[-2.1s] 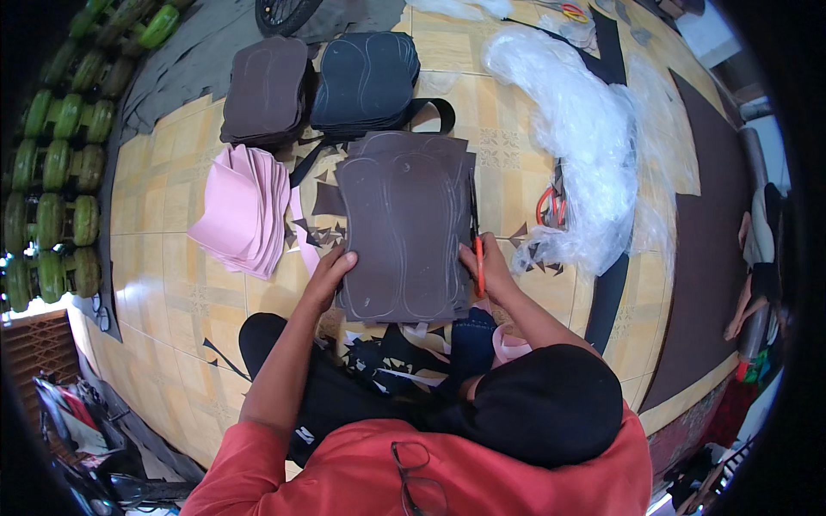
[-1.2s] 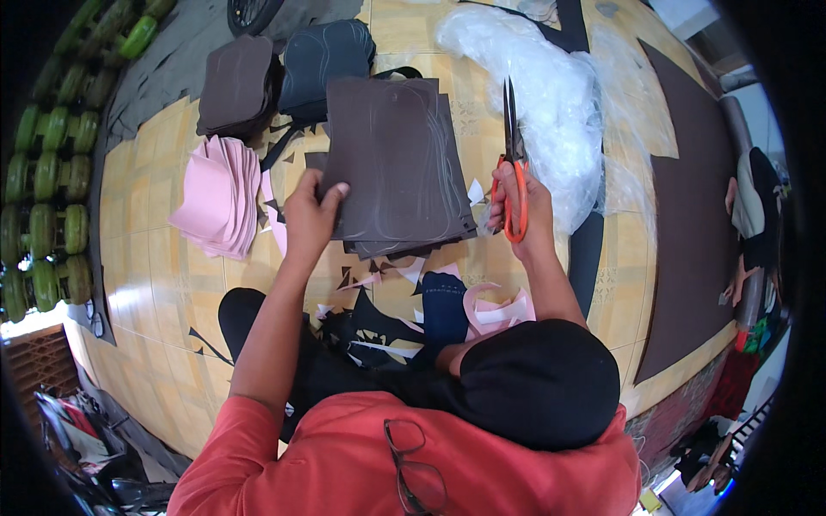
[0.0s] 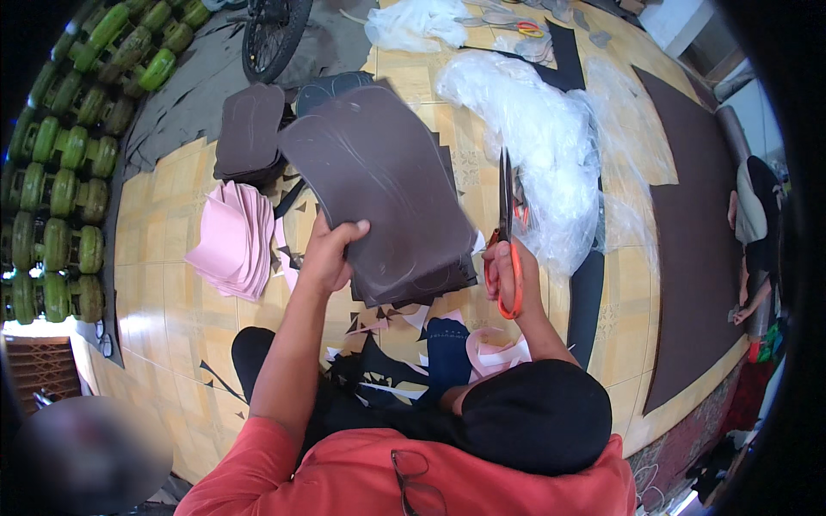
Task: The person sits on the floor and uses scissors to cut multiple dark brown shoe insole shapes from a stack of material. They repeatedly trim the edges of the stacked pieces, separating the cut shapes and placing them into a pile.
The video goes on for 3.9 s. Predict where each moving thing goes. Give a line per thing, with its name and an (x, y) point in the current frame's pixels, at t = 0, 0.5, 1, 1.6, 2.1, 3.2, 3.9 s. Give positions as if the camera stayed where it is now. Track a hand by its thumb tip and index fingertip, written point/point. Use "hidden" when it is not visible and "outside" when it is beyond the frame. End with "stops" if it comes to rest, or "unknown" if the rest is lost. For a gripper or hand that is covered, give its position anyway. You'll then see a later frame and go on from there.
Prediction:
orange-handled scissors: (506, 236) (492, 243) (490, 246) (511, 235) (504, 238) (498, 241) (496, 248)
brown sheet with two insole outlines: (381, 191) (401, 259) (407, 261) (406, 298) (390, 198) (396, 242) (396, 268)
left hand: (363, 224)/(358, 193) (357, 278)/(369, 245) (362, 283)/(376, 252) (362, 283)/(387, 261) (403, 242)/(390, 214) (360, 257)/(362, 224) (358, 269)/(363, 232)
right hand: (496, 242)/(486, 260) (481, 246)/(480, 247) (477, 252)/(486, 256) (487, 257)/(484, 250) (486, 245)/(477, 249) (490, 247)/(487, 252) (487, 259)/(495, 274)

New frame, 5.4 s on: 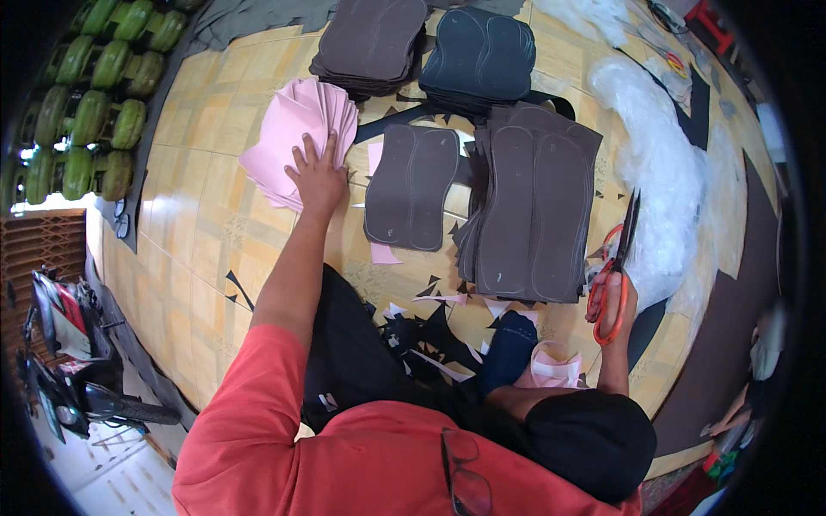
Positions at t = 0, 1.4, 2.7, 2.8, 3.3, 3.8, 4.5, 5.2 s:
orange-handled scissors: (617, 268) (622, 279) (614, 285) (624, 280) (626, 287) (655, 285) (621, 285) (634, 288)
brown single insole piece: hidden (579, 148) (584, 252) (590, 278) (573, 292) (542, 268) (586, 194) (590, 205)
stack of pink pieces: (299, 142) (343, 159) stops
left hand: (344, 167)/(334, 133) (608, 204)/(596, 171) (599, 208)/(592, 179) (606, 239)/(604, 212) (596, 257)/(596, 234) (572, 273)/(571, 264) (601, 232)/(597, 206) (596, 247)/(591, 198)
right hand: (617, 271)/(599, 281) (618, 283)/(603, 275) (605, 297)/(596, 289) (609, 288)/(608, 284) (615, 295)/(615, 298) (631, 287)/(623, 281) (610, 289)/(612, 282) (614, 291)/(599, 293)

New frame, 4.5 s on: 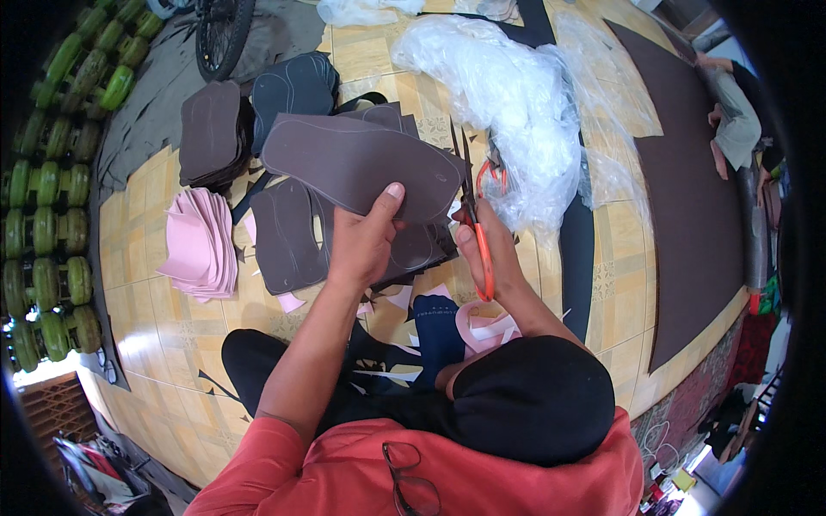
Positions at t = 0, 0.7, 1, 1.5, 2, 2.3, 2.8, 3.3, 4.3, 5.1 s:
orange-handled scissors: (472, 217) (486, 211) (462, 222) (461, 229) (462, 228) (480, 255) hidden hidden (472, 216) (487, 201)
brown single insole piece: (364, 165) (357, 176) (353, 167) (366, 174) (360, 181) (387, 194) (389, 209) (404, 235) (406, 262) (246, 219)
left hand: (395, 186)/(389, 167) (398, 202)/(383, 165) (378, 180)/(367, 146) (394, 188)/(382, 148) (395, 192)/(385, 155) (418, 206)/(406, 169) (396, 144)/(409, 146) (398, 153)/(411, 151) (428, 185)/(432, 185) (245, 254)/(239, 245)
right hand: (454, 227)/(468, 220) (459, 227)/(455, 238) (451, 239)/(456, 238) (448, 245)/(460, 236) (446, 244)/(464, 247) (450, 235)/(449, 224) (449, 246)/(439, 232) (446, 245)/(445, 231) (461, 231)/(463, 234) (487, 203)/(481, 229)

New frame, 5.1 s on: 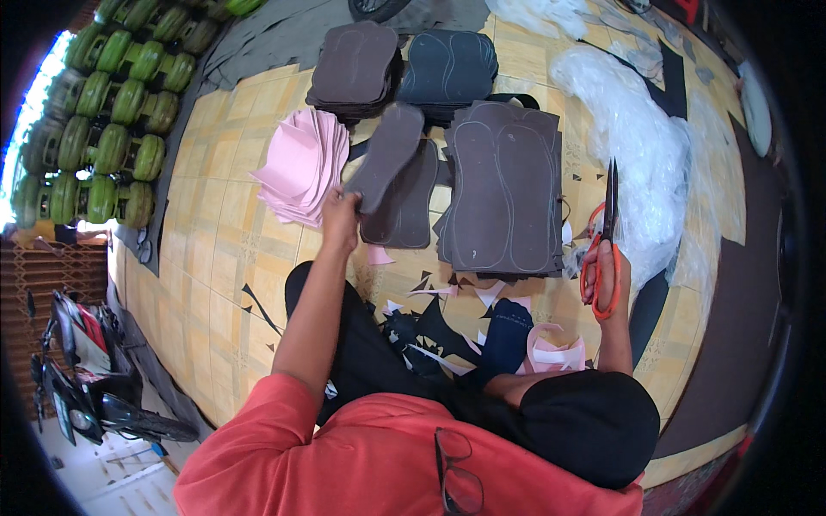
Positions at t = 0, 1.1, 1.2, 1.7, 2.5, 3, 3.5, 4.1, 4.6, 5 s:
brown single insole piece: (385, 159) (419, 186) stops
brown sheet with two insole outlines: (506, 191) (513, 193) (516, 189) (537, 126) (532, 126) (545, 223) (515, 217) (531, 166) (534, 149) (528, 152)
left hand: (357, 192)/(352, 181) (479, 224)/(449, 194) (477, 213)/(452, 191) (504, 166)/(496, 139) (488, 148)/(484, 128) (488, 212)/(496, 194) (465, 210)/(474, 196) (524, 224)/(516, 187) (508, 199)/(504, 172) (482, 172)/(477, 151)
right hand: (608, 241)/(591, 262) (600, 237)/(588, 254) (600, 236)/(588, 253) (590, 240)/(577, 246) (587, 248)/(581, 264) (593, 236)/(597, 243) (601, 247)/(596, 267) (579, 235)/(578, 236) (589, 229)/(590, 236) (599, 237)/(589, 250)

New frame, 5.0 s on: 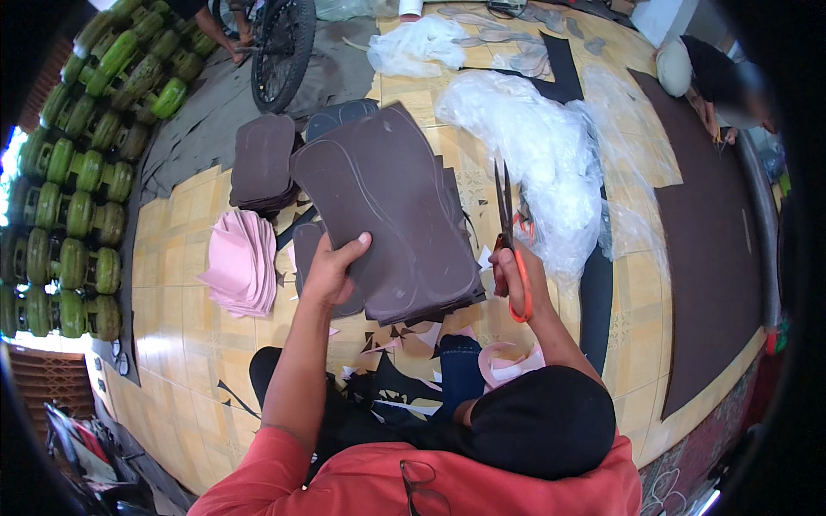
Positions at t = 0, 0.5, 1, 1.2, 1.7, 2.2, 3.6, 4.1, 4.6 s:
orange-handled scissors: (508, 243) (501, 243) (523, 244) (513, 244) (502, 251) (494, 237) (506, 242) (497, 245) (495, 254)
brown sheet with two insole outlines: (390, 209) (419, 275) (302, 217) (284, 233) (321, 275) (308, 264) stops
brown sheet with two insole outlines: (430, 292) (430, 292) (430, 292) (430, 292) (430, 292) (380, 257) (366, 203) (419, 188) (401, 180)
left hand: (368, 237)/(365, 218) (386, 281)/(388, 261) (285, 235)/(282, 217) (268, 245)/(265, 233) (313, 281)/(303, 275) (368, 252)/(348, 248) (361, 218)/(342, 192) (380, 217)/(357, 190) (372, 212)/(348, 181)
right hand: (498, 251)/(497, 265) (486, 254)/(504, 258) (515, 249)/(511, 269) (509, 248)/(506, 269) (500, 253)/(500, 273) (487, 241)/(491, 261) (495, 249)/(493, 264) (489, 250)/(487, 251) (485, 261)/(492, 274)

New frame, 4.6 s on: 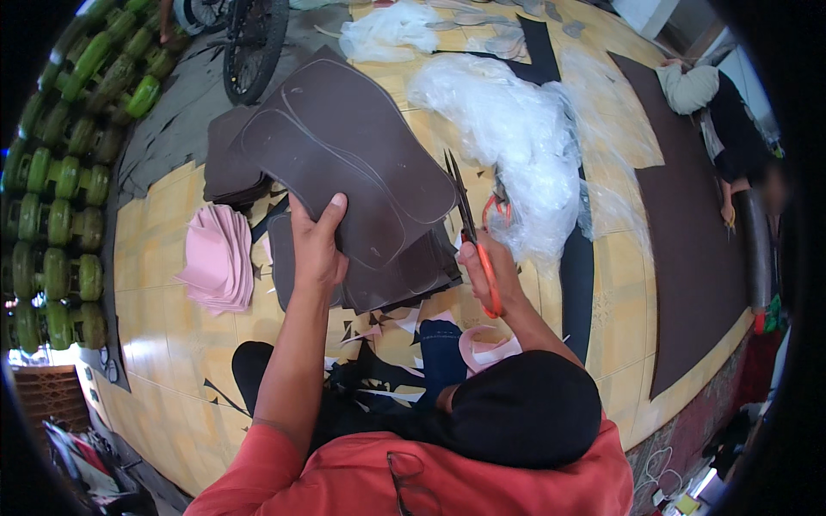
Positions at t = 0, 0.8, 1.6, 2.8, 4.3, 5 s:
orange-handled scissors: (472, 237) (489, 225) (512, 216) (481, 236) (490, 234) (491, 234)
brown sheet with two insole outlines: (348, 157) (402, 243) (375, 234) (344, 177) (285, 256) (280, 262)
brown sheet with two insole outlines: (408, 271) (408, 271) (408, 271) (408, 271) (408, 271) (371, 236)
left hand: (344, 197)/(320, 167) (358, 258)/(364, 212) (329, 238)/(356, 236) (328, 207)/(326, 188) (281, 260)/(274, 250) (357, 264)/(325, 250)
right hand: (463, 245)/(470, 257) (471, 235)/(489, 241) (479, 232)/(474, 220) (469, 242)/(479, 262) (482, 238)/(481, 251) (481, 236)/(482, 256)

